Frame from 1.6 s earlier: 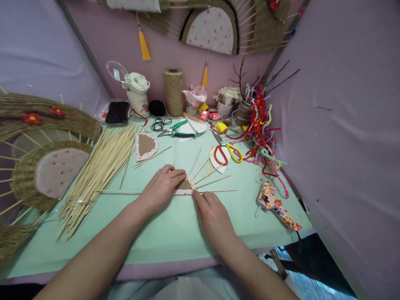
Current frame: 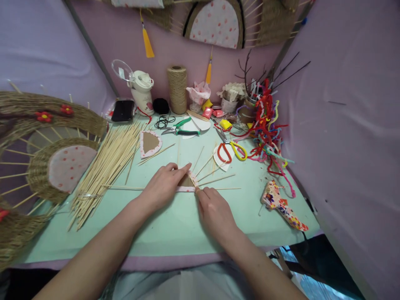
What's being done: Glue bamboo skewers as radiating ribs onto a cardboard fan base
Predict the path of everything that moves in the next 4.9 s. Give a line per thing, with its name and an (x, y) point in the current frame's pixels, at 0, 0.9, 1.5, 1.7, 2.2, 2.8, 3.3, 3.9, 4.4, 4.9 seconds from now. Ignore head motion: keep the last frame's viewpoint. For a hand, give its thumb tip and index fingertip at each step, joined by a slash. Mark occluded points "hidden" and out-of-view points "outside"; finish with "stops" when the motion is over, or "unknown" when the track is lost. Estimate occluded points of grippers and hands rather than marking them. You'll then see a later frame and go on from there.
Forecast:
left hand: (178, 176)/(190, 164) (177, 176)/(189, 162) (177, 177)/(189, 162) (178, 176)/(190, 162) (178, 176)/(190, 162) (178, 177)/(189, 162) (178, 176)/(190, 163) (179, 179)/(192, 171) stops

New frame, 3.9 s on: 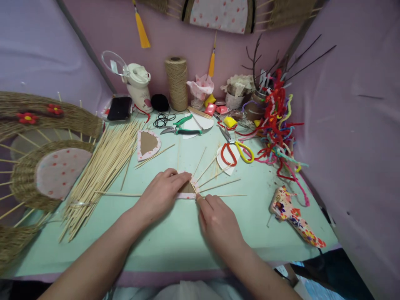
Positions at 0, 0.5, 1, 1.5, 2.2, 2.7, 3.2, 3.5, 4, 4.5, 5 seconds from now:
short bamboo stick: (196, 193) (196, 188) stops

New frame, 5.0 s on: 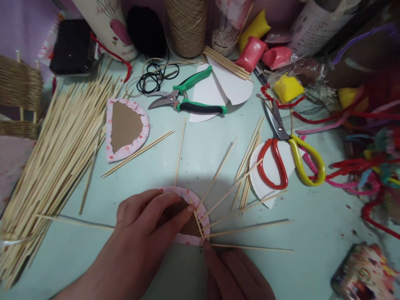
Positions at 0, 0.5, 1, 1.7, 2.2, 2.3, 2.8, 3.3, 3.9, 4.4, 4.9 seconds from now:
floral hot glue gun: (366, 275) (366, 275) (366, 275) (366, 275) (366, 275) (366, 275) (366, 275) (366, 275) (355, 270) (349, 251) hidden
short bamboo stick: (202, 233) (202, 231) (203, 237) (202, 242) stops
bamboo skewer: (139, 153) (139, 153) (139, 153) (139, 153) (139, 152) (141, 152) (132, 158) (158, 176) (167, 158) (185, 168) (185, 151)
left hand: (168, 222)/(192, 207) (166, 219)/(192, 212) (164, 223)/(190, 211) (49, 188)/(68, 164) (102, 176)/(113, 172) (102, 176)/(113, 172) (82, 174)/(101, 166) (153, 240)/(149, 212) (163, 187)/(159, 200) (179, 193)/(177, 200) (174, 185)/(179, 185)
right hand: (217, 265)/(202, 243) (213, 273)/(200, 249) (213, 274)/(201, 255) (207, 283)/(207, 262) (210, 282)/(207, 262) (210, 282)/(206, 264) outside outside/(223, 296) outside/(374, 294) (362, 291)/(387, 266) unknown

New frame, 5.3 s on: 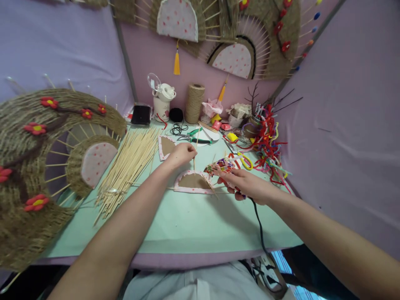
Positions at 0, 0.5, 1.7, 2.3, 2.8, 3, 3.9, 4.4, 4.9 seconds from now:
floral hot glue gun: (225, 169) (209, 170) (201, 169) (202, 169) (255, 181) (275, 199) stops
bamboo skewer: (196, 148) (195, 145) (195, 146) (196, 146) (198, 153) (199, 156) (202, 161) (205, 153) (204, 153)
left hand: (194, 153)/(194, 156) (193, 151)/(193, 154) (192, 152)/(193, 155) (193, 153)/(194, 156) (196, 158)/(197, 158) (198, 162)/(199, 162) (197, 166)/(198, 165) stops
right hand: (216, 172)/(221, 183) (203, 170)/(214, 184) (202, 168)/(214, 181) (203, 168)/(215, 180) (255, 188)/(265, 198) (270, 203)/(276, 211) (270, 196)/(274, 183) (210, 149)/(204, 145) (209, 143)/(205, 142)

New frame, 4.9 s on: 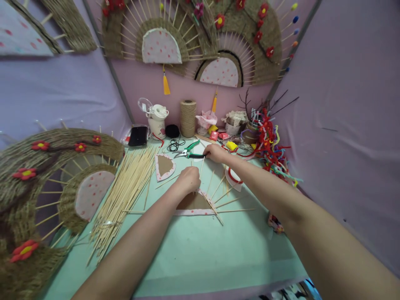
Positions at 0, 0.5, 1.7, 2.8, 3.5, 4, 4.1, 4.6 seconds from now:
bamboo skewer: (202, 167) (202, 167) (198, 173) (201, 169) (204, 169) (201, 176) stops
left hand: (195, 181)/(197, 181) (193, 181)/(196, 182) (192, 179)/(195, 182) (193, 180)/(196, 181) (197, 181)/(197, 182) (186, 189)/(187, 185) (187, 193)/(187, 184) (187, 205)/(189, 193)
right hand: (207, 156)/(203, 155) (201, 152)/(195, 152) (194, 162)/(191, 165) (207, 168)/(206, 167) (208, 161)/(206, 157) (203, 165)/(205, 160) stops

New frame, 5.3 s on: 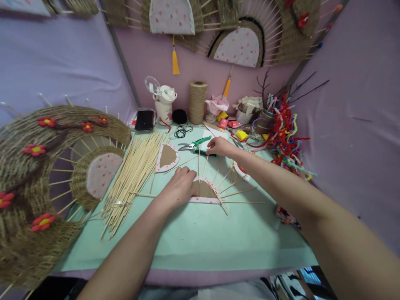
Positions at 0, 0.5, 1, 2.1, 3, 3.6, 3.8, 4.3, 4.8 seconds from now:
floral hot glue gun: (286, 217) (286, 217) (286, 217) (293, 213) (247, 182) (234, 177) (243, 181) (260, 194) (259, 193)
short bamboo stick: (220, 203) (220, 203) (220, 203) (220, 203) (220, 203) (220, 203) (220, 203) (228, 218) (225, 221)
bamboo skewer: hidden hidden (184, 162) (202, 153) (212, 151) (210, 146) (217, 168) stops
left hand: (194, 191)/(195, 183) (192, 184)/(192, 175) (174, 165)/(174, 166) (205, 157)/(203, 157) (209, 154)/(212, 155) (208, 150)/(209, 152) (205, 167)/(209, 169) (225, 207)/(223, 207) (227, 208)/(221, 212)
right hand: (206, 153)/(207, 148) (205, 152)/(206, 147) (221, 146)/(221, 145) (286, 219)/(289, 205) (240, 183)/(249, 196) (225, 179)/(236, 192) (235, 180)/(243, 193) (252, 198)/(265, 220) (251, 198)/(265, 218)

